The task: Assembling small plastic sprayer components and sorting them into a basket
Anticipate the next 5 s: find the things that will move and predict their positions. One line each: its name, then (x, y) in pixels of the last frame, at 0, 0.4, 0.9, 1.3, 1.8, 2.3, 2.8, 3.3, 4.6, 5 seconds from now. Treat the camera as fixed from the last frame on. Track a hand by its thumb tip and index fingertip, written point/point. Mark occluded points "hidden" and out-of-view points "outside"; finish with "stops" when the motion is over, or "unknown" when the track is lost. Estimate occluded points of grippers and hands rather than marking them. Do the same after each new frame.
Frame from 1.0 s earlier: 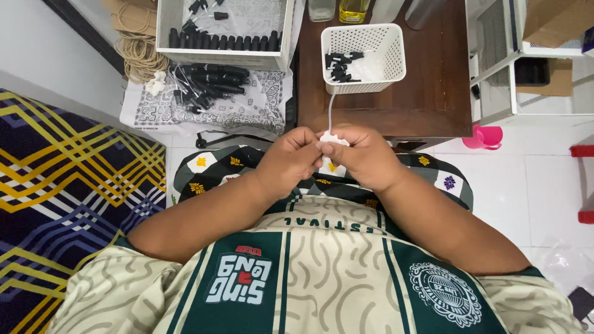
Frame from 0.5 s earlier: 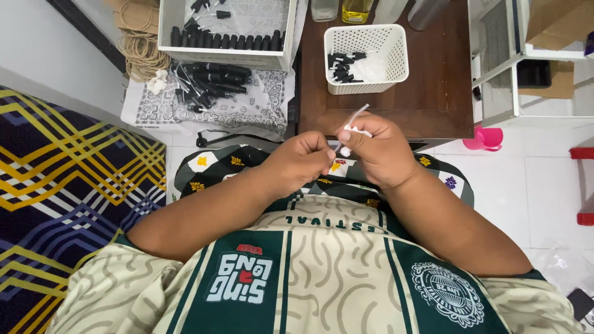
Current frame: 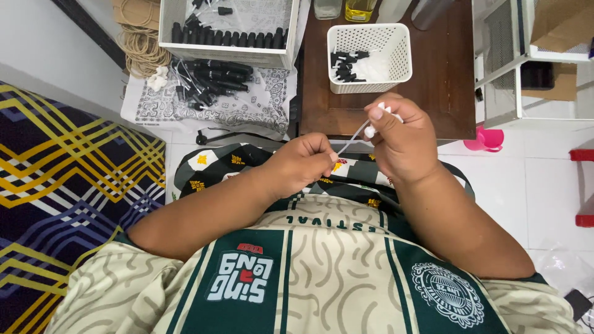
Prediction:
sprayer pump with thin translucent dip tube: (353, 138) (330, 117) (350, 126) (343, 103) (365, 85) (364, 135) (361, 112) (363, 127) (362, 127) (352, 113)
crumpled white tissue: (381, 117) (374, 105) (353, 128) (386, 91) (373, 94) (375, 113) (356, 123) (368, 112) (388, 99) (415, 82)
left hand: (334, 158)/(332, 166) (323, 140)/(322, 144) (335, 144)/(332, 149) (335, 125)/(335, 133) (356, 107)/(351, 112) (357, 155)/(354, 157) (352, 139)/(350, 145) (348, 147)/(349, 148) (345, 142)/(346, 147) (341, 139)/(339, 144)
right hand: (371, 107)/(378, 118) (373, 100)/(368, 99) (341, 126)/(345, 135) (388, 81)/(380, 85) (365, 93)/(361, 89) (370, 101)/(370, 111) (377, 104)/(345, 114) (365, 112)/(358, 109) (386, 96)/(381, 92) (417, 81)/(405, 76)

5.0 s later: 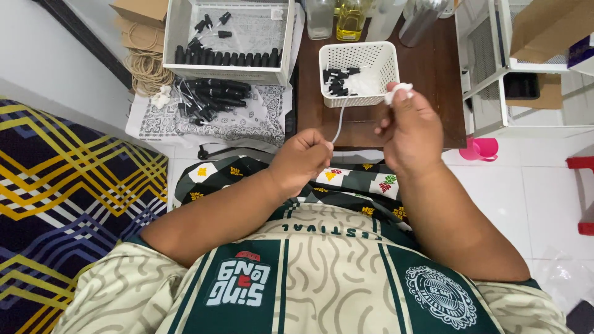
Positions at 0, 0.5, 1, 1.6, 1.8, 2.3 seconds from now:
sprayer pump with thin translucent dip tube: (341, 122) (344, 127) (348, 130) (333, 122) (323, 122) (322, 115)
crumpled white tissue: (398, 92) (341, 137) (346, 132) (356, 97) (346, 99) (341, 97)
left hand: (332, 148)/(330, 152) (332, 145)/(331, 152) (331, 150)/(333, 152) (318, 140)/(318, 143) (309, 135)/(309, 138) (309, 127)/(311, 130)
right hand: (399, 91)/(389, 87) (334, 140)/(329, 140) (342, 131)/(342, 138) (353, 92)/(350, 93) (339, 100)/(336, 105) (338, 99)/(340, 99)

